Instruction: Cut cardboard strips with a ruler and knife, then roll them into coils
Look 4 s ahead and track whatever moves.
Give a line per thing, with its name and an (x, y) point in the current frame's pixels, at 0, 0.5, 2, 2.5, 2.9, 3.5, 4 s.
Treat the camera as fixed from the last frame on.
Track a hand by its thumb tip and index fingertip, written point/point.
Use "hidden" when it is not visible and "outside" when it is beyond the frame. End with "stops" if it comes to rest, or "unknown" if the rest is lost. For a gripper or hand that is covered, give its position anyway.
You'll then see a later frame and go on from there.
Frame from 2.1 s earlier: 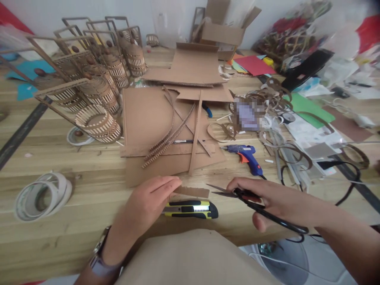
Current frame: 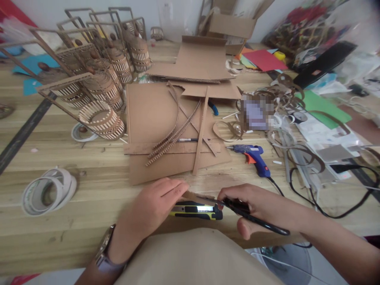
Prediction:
black scissors: (239, 209) (238, 212) (232, 216) (232, 215) (232, 215) (232, 219) (233, 210)
left hand: (180, 193)/(188, 188) (178, 190)/(187, 187) (185, 199)/(187, 196) (181, 195)/(187, 193) (182, 198)/(189, 194) (181, 198)/(189, 195) (180, 195)/(184, 191)
right hand: (227, 237)/(224, 216) (223, 233)/(227, 225) (217, 239)/(228, 227) (218, 235)/(225, 224) (216, 235)/(230, 222) (214, 232)/(231, 227) (214, 213)/(222, 218)

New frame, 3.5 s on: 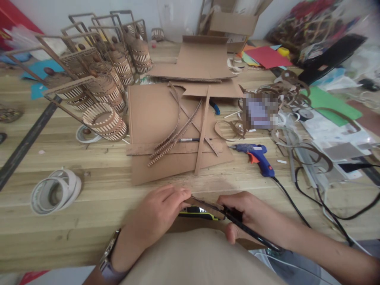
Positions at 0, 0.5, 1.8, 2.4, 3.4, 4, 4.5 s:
short brown cardboard strip for coiling: (194, 203) (188, 197) (191, 197) (186, 203) (180, 184) (182, 182) (173, 177)
black scissors: (235, 219) (236, 210) (229, 185) stops
left hand: (183, 198)/(190, 195) (181, 195)/(185, 191) (178, 190)/(187, 186) (185, 200)/(188, 201) (179, 184)/(185, 177) (180, 187)/(187, 178) (176, 182)/(179, 173)
right hand: (216, 233)/(234, 228) (217, 214)/(225, 219) (207, 205)/(217, 215) (194, 191)/(198, 198) (185, 187)/(192, 192) (187, 181)/(192, 184) (188, 173)/(187, 175)

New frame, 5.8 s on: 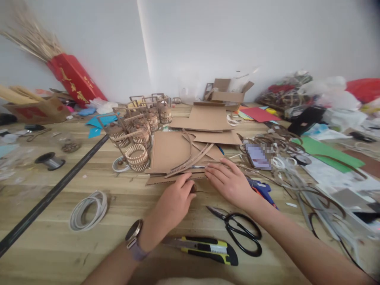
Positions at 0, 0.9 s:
short brown cardboard strip for coiling: (193, 189) (187, 153)
large cardboard sheet: (169, 150) (194, 138)
left hand: (190, 192)/(195, 186) (191, 155)/(190, 150)
right hand: (210, 177)/(203, 174) (199, 184)/(200, 186)

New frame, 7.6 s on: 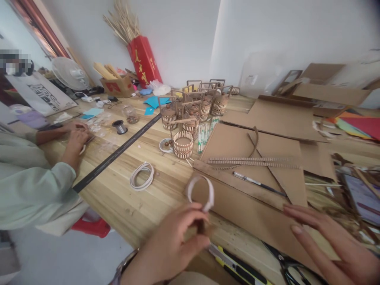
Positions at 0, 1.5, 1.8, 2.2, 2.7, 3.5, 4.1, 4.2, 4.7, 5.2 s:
short brown cardboard strip for coiling: (201, 227) (239, 238) (236, 235) (239, 255) (240, 262) (241, 258) (241, 258) (242, 258) (249, 274) (235, 228)
thin white tape roll: (200, 193) (262, 215) (265, 209) (241, 216) (245, 223) (239, 220) (237, 218) (238, 218) (245, 226) (227, 193)
left hand: (204, 236)/(207, 219) (236, 240)/(239, 229) (235, 239)/(240, 230) (237, 260)/(241, 249) (238, 266)/(243, 256) (234, 251)/(244, 254) (230, 252)/(244, 259) (232, 253)/(245, 258) (237, 255)/(251, 256) (233, 229)/(240, 224)

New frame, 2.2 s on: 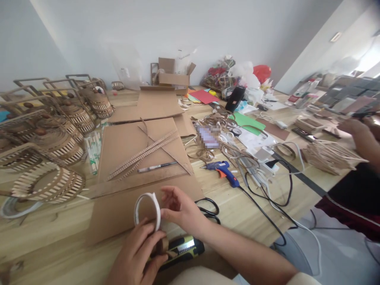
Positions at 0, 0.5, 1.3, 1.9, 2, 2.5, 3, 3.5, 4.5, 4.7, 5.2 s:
short brown cardboard strip for coiling: (161, 245) (164, 250) (162, 246) (162, 246) (163, 246) (164, 261) (150, 226) (153, 230) (150, 231) (154, 229) (153, 229)
thin white tape roll: (147, 213) (150, 217) (146, 220) (143, 219) (144, 219) (147, 224) (131, 201) stops
small piece of white tape: hidden hidden hidden hidden hidden hidden (164, 204) (158, 219) (161, 198) (155, 205) (161, 216)
left hand: (161, 251)/(163, 236) (162, 257)/(165, 240) (156, 248)/(164, 239) (154, 251)/(163, 245) (155, 251)/(163, 245) (152, 256)/(163, 241) (149, 229)/(152, 218) (153, 231)/(158, 220) (157, 235)/(156, 218) stops
right hand: (156, 215)/(159, 195) (163, 200)/(166, 200) (166, 207)/(160, 208) (166, 208)/(160, 208) (166, 207)/(162, 209) (179, 189)/(177, 192) (167, 204)/(167, 199) (157, 220)/(161, 215) (157, 231)/(160, 199) (161, 227)/(158, 207) (160, 213)/(162, 214)

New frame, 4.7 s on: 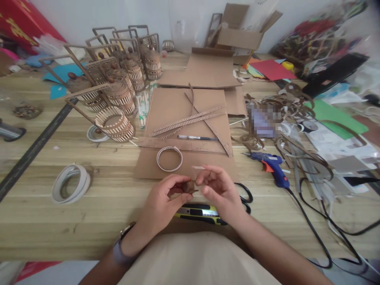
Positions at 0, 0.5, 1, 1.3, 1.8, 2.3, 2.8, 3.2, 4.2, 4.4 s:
short brown cardboard strip for coiling: (189, 187) (188, 187) (188, 187) (187, 188) (186, 188) (187, 190) (189, 189) (190, 189) (187, 199) (187, 191)
small piece of white tape: (198, 168) (200, 179) (195, 179) (193, 181) (192, 180) (190, 183) hidden hidden (192, 196) (191, 189)
left hand: (191, 194)/(191, 182) (189, 192)/(191, 180) (188, 192)/(193, 182) (189, 193)/(193, 183) (186, 193)/(177, 196) (184, 193)/(177, 205) (183, 195)/(184, 200) (187, 195)/(188, 188) (188, 196)/(178, 193) (188, 189)/(180, 185)
right hand: (201, 187)/(200, 170) (201, 176)/(200, 178) (193, 183)/(195, 180) (192, 186)/(194, 181) (190, 187)/(189, 174) (191, 191)/(190, 190) (194, 190)/(185, 185) (194, 189)/(187, 184) (190, 201)/(177, 186) (190, 195)/(179, 178)

